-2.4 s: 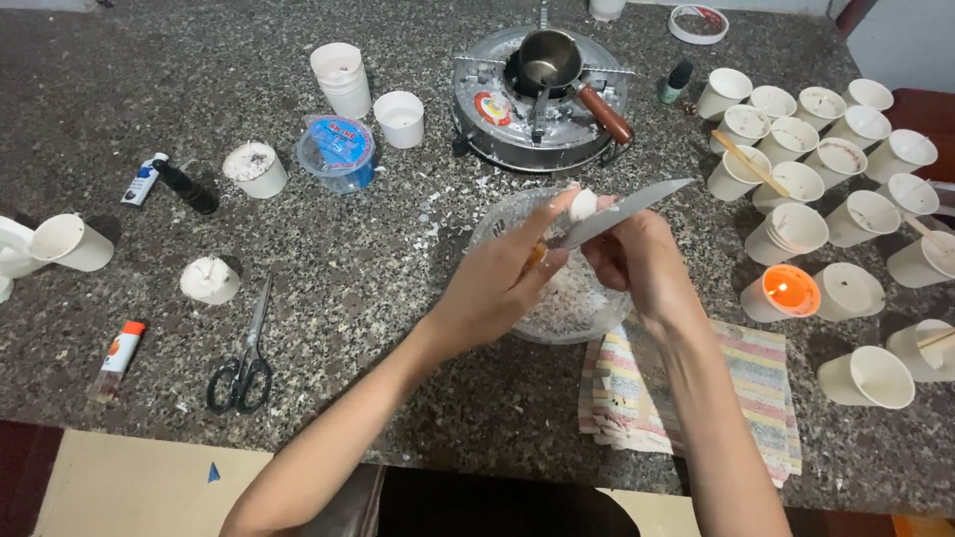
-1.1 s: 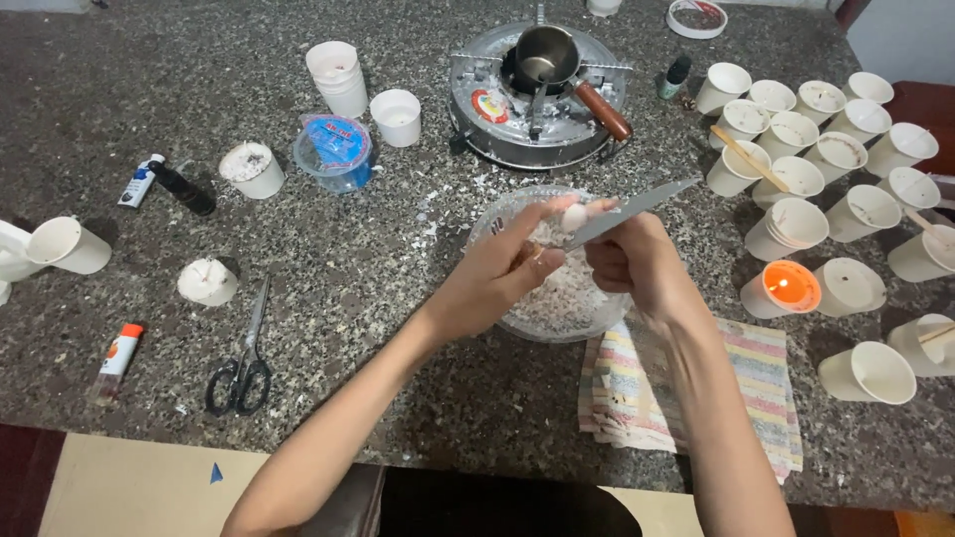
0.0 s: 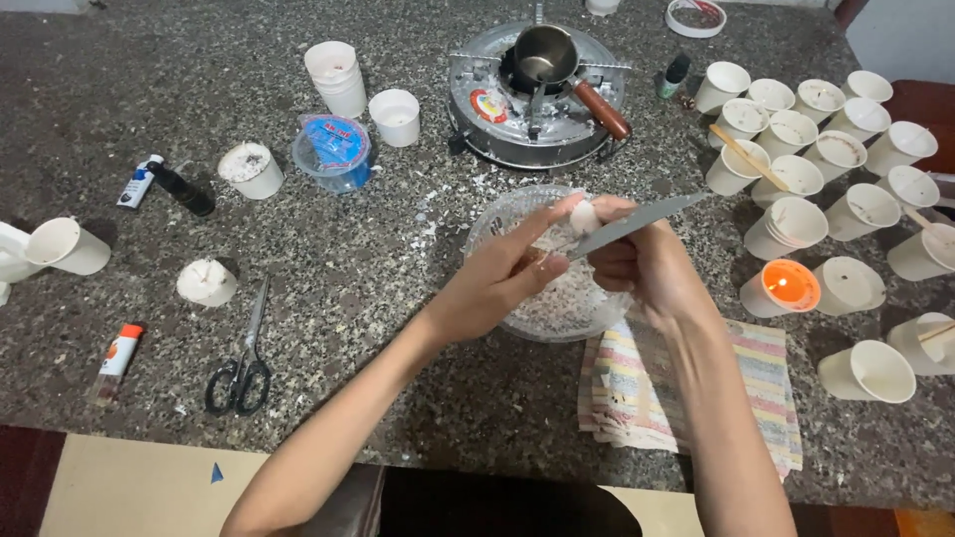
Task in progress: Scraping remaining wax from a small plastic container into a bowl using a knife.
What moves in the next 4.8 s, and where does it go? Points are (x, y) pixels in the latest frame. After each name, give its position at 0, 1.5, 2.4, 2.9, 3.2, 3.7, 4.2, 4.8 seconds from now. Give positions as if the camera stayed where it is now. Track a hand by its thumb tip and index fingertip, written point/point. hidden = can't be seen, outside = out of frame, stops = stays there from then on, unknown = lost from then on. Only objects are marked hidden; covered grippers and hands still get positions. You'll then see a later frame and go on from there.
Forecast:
knife with yellow handle: (600, 239) (594, 226) (577, 215) (536, 253) (547, 243) (550, 214) (556, 197) (590, 229)
small white wax piece: (583, 216) (569, 216) (572, 230) (588, 225) (599, 217) (591, 218) (596, 216) (604, 202)
left hand: (566, 257)/(581, 206) (559, 252)/(572, 211) (559, 242)/(565, 224) (556, 247)/(553, 231) (545, 277)/(539, 242) (537, 239)/(565, 210) (567, 216)/(578, 196) (585, 252)/(593, 189)
right hand: (591, 210)/(585, 233) (583, 232)/(568, 240) (577, 230)/(582, 250) (586, 223)/(585, 248) (582, 216)/(584, 237) (579, 221)/(582, 229) (605, 190)/(581, 212) (622, 181)/(590, 204)

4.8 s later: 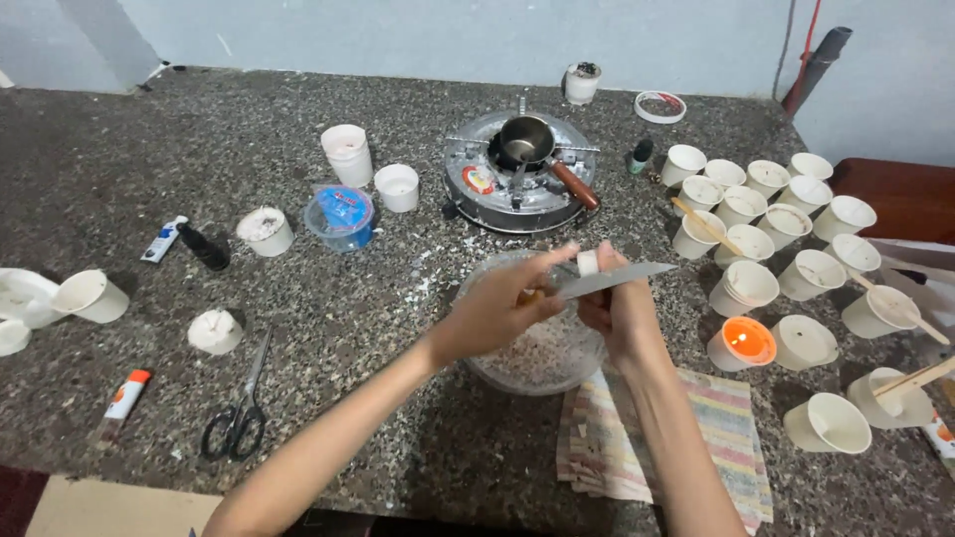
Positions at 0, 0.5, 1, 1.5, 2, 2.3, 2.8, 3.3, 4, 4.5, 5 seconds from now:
knife with yellow handle: (573, 288) (570, 294) (577, 291) (575, 273) (583, 290) (585, 286) (580, 269) (587, 293) (592, 300) (579, 269) (590, 296)
small white wax piece: (588, 264) (583, 269) (590, 267) (573, 295) (579, 272) (573, 277) (565, 301) (576, 277) (590, 277) (568, 300) (586, 277)
left hand: (568, 309)/(577, 253) (555, 306)/(571, 272) (565, 302)/(581, 264) (558, 294)/(561, 275) (565, 306)/(571, 277) (565, 307)/(557, 286) (563, 292)/(554, 288) (567, 309)/(565, 278) (575, 315)/(577, 265) (554, 289)/(554, 285) (566, 307)/(575, 268)
right hand: (604, 246)/(576, 265) (597, 253)/(572, 280) (604, 253)/(584, 287) (580, 267)/(567, 302) (599, 256)/(572, 296) (594, 259)/(563, 291) (588, 267)/(559, 300) (587, 259)/(573, 301) (601, 260)/(577, 284) (565, 291)/(575, 307) (596, 262)/(563, 281)

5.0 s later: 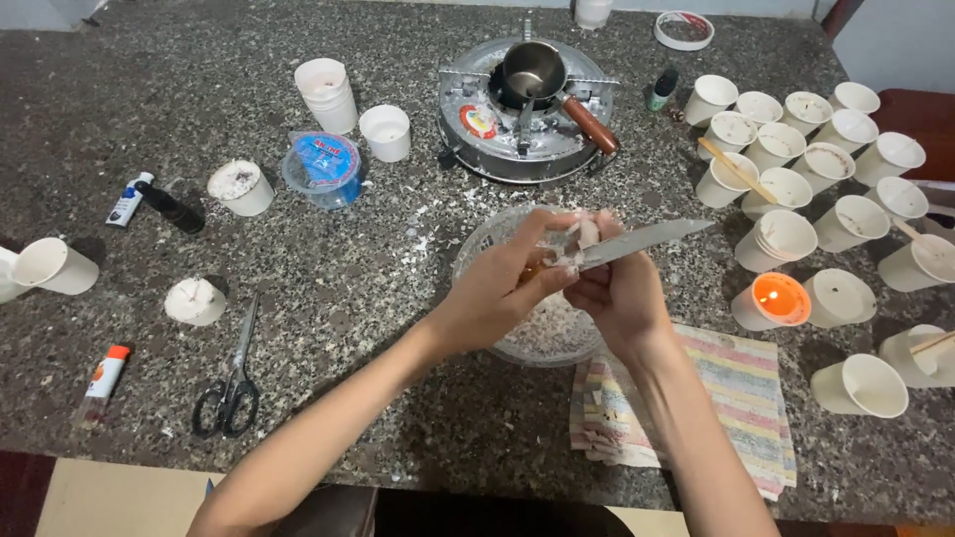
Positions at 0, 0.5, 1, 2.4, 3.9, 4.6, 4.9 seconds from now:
knife with yellow handle: (594, 257) (588, 237) (584, 235) (573, 215) (590, 235) (586, 240) (593, 250)
small white wax piece: (588, 234) (566, 249) (582, 214) (560, 248) (581, 245) (591, 255) (591, 229)
left hand: (569, 270)/(576, 226) (562, 256)/(552, 246) (567, 249)/(579, 206) (554, 236)/(550, 240) (577, 254)/(575, 234) (569, 258)/(580, 233) (568, 266)/(579, 232)
right hand: (599, 217)/(563, 240) (574, 219)/(564, 261) (594, 220)/(581, 235) (562, 231)/(563, 255) (573, 232)/(580, 259) (578, 233)/(583, 261) (587, 227)/(587, 258)

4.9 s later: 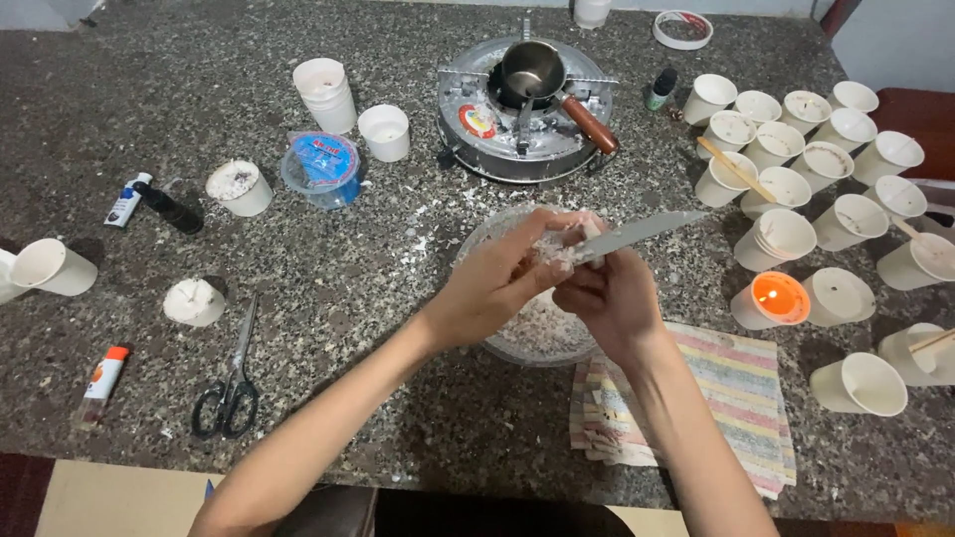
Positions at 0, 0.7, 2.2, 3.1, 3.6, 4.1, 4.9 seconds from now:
small white wax piece: (591, 228) (584, 236) (580, 247) (582, 247) (597, 236) (584, 249) (587, 245)
left hand: (568, 266)/(578, 231) (568, 266)/(577, 237) (568, 264)/(576, 244) (568, 265)/(571, 246) (576, 279)/(593, 232) (571, 267)/(572, 252) (577, 275)/(591, 248)
right hand: (587, 226)/(587, 257) (575, 239)/(561, 260) (598, 244)/(576, 293) (604, 241)/(575, 297) (615, 215)/(587, 253) (574, 246)/(562, 275) (585, 232)/(568, 271)

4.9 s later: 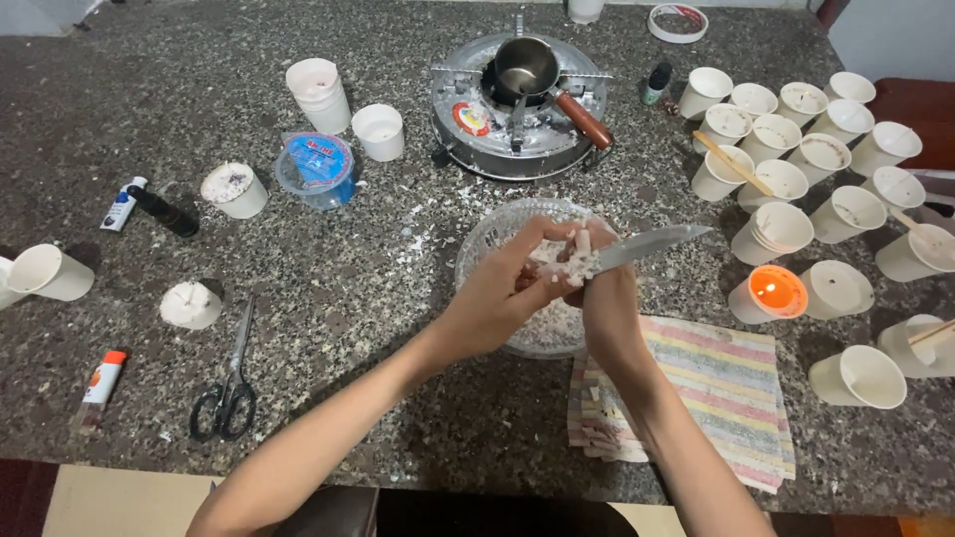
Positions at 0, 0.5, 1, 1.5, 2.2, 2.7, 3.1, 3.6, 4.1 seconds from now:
knife with yellow handle: (598, 261) (595, 262) (590, 248) (561, 224) (517, 274) (569, 243) (578, 249) (565, 229) (573, 239)
small white wax piece: (583, 243) (588, 242) (579, 251) (560, 253) (597, 219) (582, 214) (579, 215) (568, 234) (574, 215)
left hand: (573, 273)/(586, 246) (574, 273)/(593, 229) (577, 263)/(576, 247) (551, 236)/(554, 234) (542, 256)/(540, 230) (555, 252)/(572, 222) (562, 269)/(572, 210) (556, 239)/(561, 218) (558, 256)/(576, 209)
right hand: (581, 230)/(565, 269) (607, 218)/(585, 252) (584, 241)/(561, 288) (579, 231)/(562, 288) (612, 199)/(601, 239) (591, 222)/(587, 234) (597, 225)/(574, 231) (582, 234)/(569, 246) (598, 222)/(575, 237)

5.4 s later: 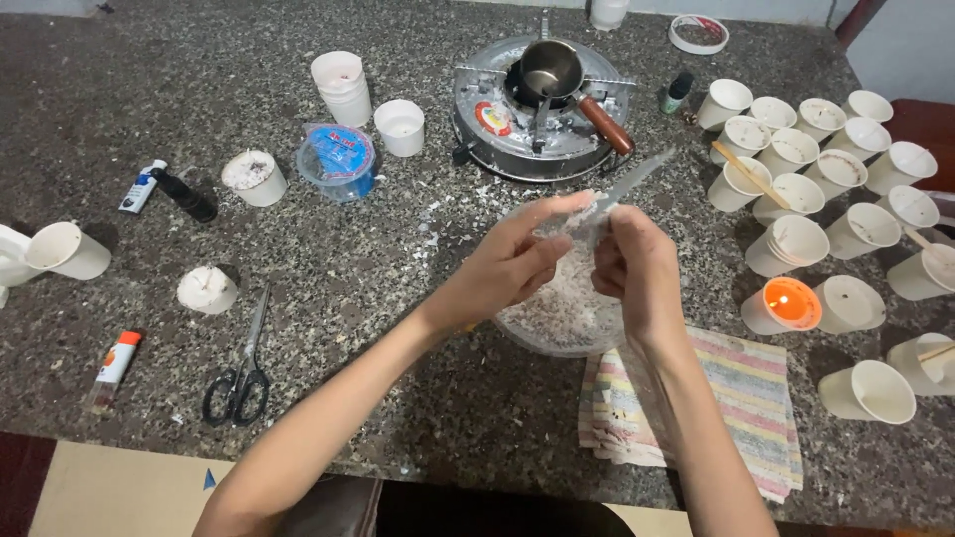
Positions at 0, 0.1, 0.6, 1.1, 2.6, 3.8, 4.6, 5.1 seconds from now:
knife with yellow handle: (577, 222) (592, 231) (606, 247) (604, 239) (614, 255) (621, 267) (615, 252) (600, 236)
small white wax piece: (603, 227) (611, 230) (609, 226) (603, 242) (612, 238) (616, 242) (602, 255) (590, 246)
left hand: (563, 236)/(592, 201) (578, 249)/(599, 198) (588, 261)/(610, 213) (583, 258)/(593, 238) (595, 271)/(612, 233) (600, 282)/(620, 228) (590, 266)/(598, 245) (581, 251)/(584, 247)
right hand: (613, 221)/(596, 236) (618, 224)/(608, 241) (620, 215)/(608, 248) (612, 225)/(598, 272) (621, 228)/(596, 264) (619, 234)/(604, 261) (622, 241)/(582, 279) (602, 245)/(594, 292)

